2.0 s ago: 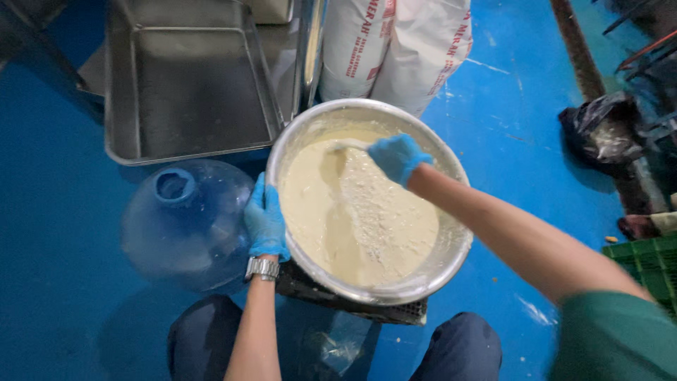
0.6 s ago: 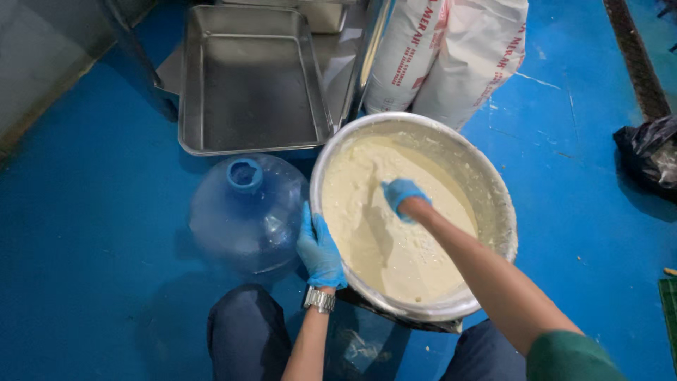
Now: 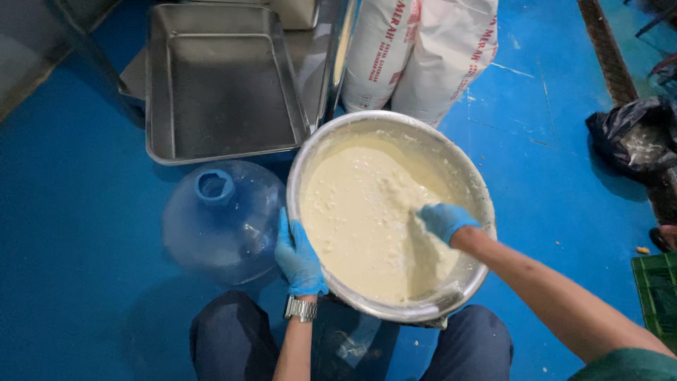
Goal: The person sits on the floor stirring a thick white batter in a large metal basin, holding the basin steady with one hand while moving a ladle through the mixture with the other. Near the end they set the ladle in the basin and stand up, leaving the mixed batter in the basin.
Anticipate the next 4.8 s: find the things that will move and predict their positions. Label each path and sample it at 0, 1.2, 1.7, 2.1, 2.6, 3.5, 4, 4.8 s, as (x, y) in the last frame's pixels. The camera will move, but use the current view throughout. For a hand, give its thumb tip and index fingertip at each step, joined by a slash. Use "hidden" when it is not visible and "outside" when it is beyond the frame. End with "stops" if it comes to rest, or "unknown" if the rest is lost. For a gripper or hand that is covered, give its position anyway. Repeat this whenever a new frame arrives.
metal ladle: (413, 211) (428, 239) (398, 188) (390, 197) (378, 195) (367, 203) (388, 226) (385, 239)
left hand: (297, 222)/(285, 209) (294, 220)/(282, 206) (293, 218)/(281, 204) (296, 210)/(285, 196) stops
right hand: (423, 216)/(425, 217) (443, 243)/(446, 245) (403, 188)/(410, 189) (389, 198)/(400, 203) (388, 200)/(396, 204) (382, 209)/(395, 210) (395, 225)/(408, 227) (396, 240)/(405, 238)

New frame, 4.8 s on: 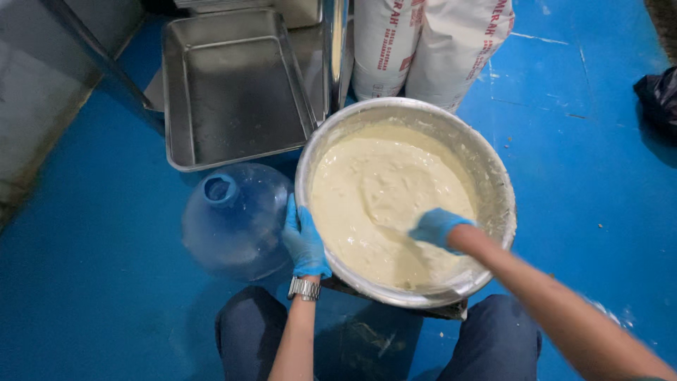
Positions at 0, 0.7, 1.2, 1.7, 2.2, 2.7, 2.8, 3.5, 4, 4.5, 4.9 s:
metal ladle: (398, 231) (398, 185) (382, 205) (398, 223) (421, 210) (416, 184) (385, 197) (411, 186) (382, 204) (402, 225) (409, 233)
right hand: (408, 231)/(419, 229) (396, 186)/(408, 191) (392, 208)/(401, 209) (409, 219)/(419, 216) (419, 211)/(435, 208) (422, 195)/(424, 192) (397, 200)/(409, 205) (414, 194)/(422, 194) (397, 207)/(402, 208) (415, 223)/(424, 217) (419, 226)/(429, 221)

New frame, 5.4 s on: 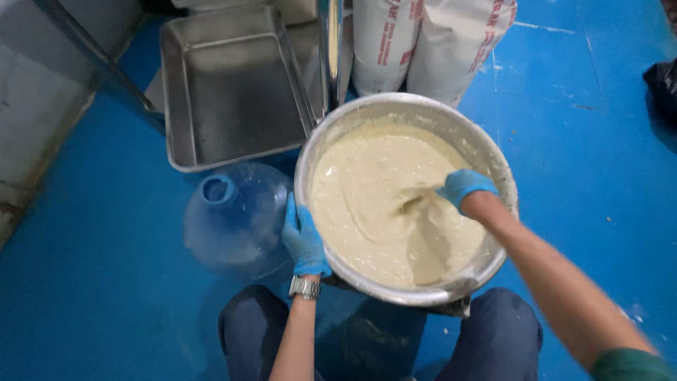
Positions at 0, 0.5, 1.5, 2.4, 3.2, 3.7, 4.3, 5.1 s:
metal ladle: (423, 194) (407, 186) (370, 193) (423, 201) (450, 210) (426, 184) (389, 197) (401, 184)
left hand: (302, 206)/(291, 193) (303, 207)/(292, 192) (301, 207)/(291, 194) (302, 204)/(291, 190) (305, 183)/(296, 172) stops
right hand: (427, 202)/(437, 200) (416, 186)/(420, 186) (375, 197)/(382, 194) (429, 199)/(440, 199) (455, 208)/(465, 203) (428, 175)/(434, 170) (393, 202)/(404, 208) (398, 189)/(412, 194)

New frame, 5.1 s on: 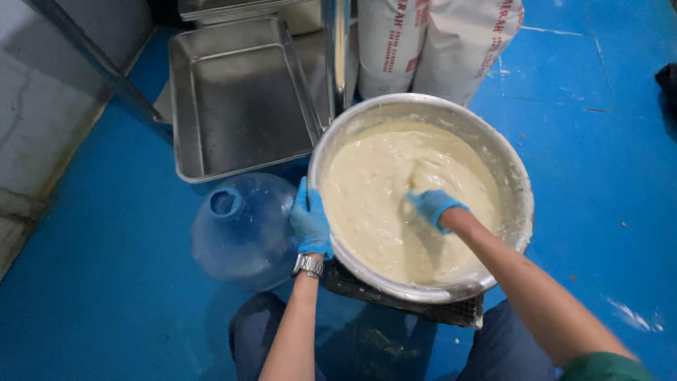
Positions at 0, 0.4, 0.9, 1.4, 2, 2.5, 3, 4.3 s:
metal ladle: (410, 193) (417, 183) (394, 188) (439, 150) (372, 241) (353, 160) (446, 142) (422, 166)
large round metal basin: (420, 198) (420, 198) (421, 199) (422, 200) (417, 198) (419, 199) (409, 200) (401, 202)
right hand: (407, 199)/(421, 203) (408, 183)/(420, 187) (394, 186)/(410, 196) (438, 150)/(456, 155) (398, 255)/(412, 254) (371, 148)/(374, 150) (464, 130)/(465, 132) (441, 172)/(460, 176)

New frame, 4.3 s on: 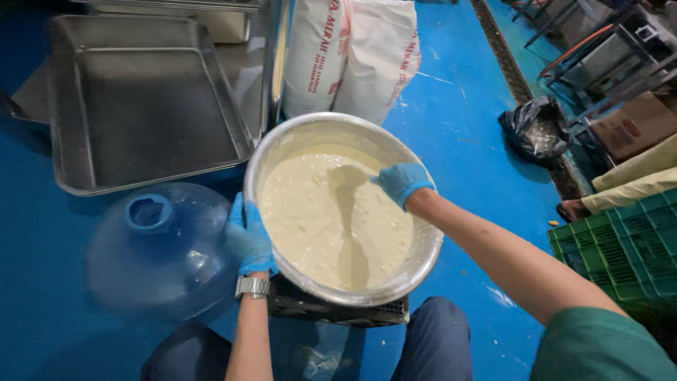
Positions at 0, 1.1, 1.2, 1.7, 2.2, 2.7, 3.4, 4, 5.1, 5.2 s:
metal ladle: (358, 177) (306, 264) (296, 247) (319, 198) (319, 211) (286, 241) (368, 295) (401, 211) (333, 279) (338, 283)
large round metal basin: (344, 208) (358, 216) (359, 221) stops
left hand: (250, 203)/(240, 195) (260, 243)/(247, 232) (259, 242)/(245, 231) (260, 244)/(244, 233) (258, 246)/(244, 234) (257, 247)/(243, 234) (257, 248)/(243, 235) (255, 245)/(240, 232) stops
right hand: (374, 182)/(389, 186) (332, 287)/(329, 285) (314, 267)/(324, 274) (345, 195)/(351, 193) (333, 212)/(330, 221) (319, 249)/(313, 261) (407, 274)/(400, 274) (417, 225)/(415, 222) (370, 293)/(363, 290) (379, 299)/(372, 292)

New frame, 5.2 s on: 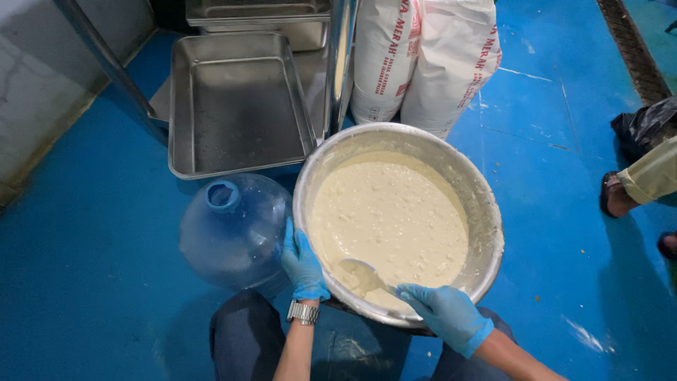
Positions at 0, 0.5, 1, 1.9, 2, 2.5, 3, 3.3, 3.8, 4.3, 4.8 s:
metal ladle: (370, 278) (377, 281) (374, 287) (368, 272) (367, 277) (369, 272) (350, 276) (380, 298) (358, 286) (383, 295) (437, 198)
right hand: (408, 301)/(404, 294) (421, 312)/(412, 299) (421, 313)/(409, 300) (419, 304)/(406, 288) (417, 308)/(404, 293) (411, 282)/(415, 291) (380, 279)/(376, 281) (406, 291)/(403, 289) (381, 285)/(379, 285) (410, 286)/(404, 286) (450, 199)/(451, 202)

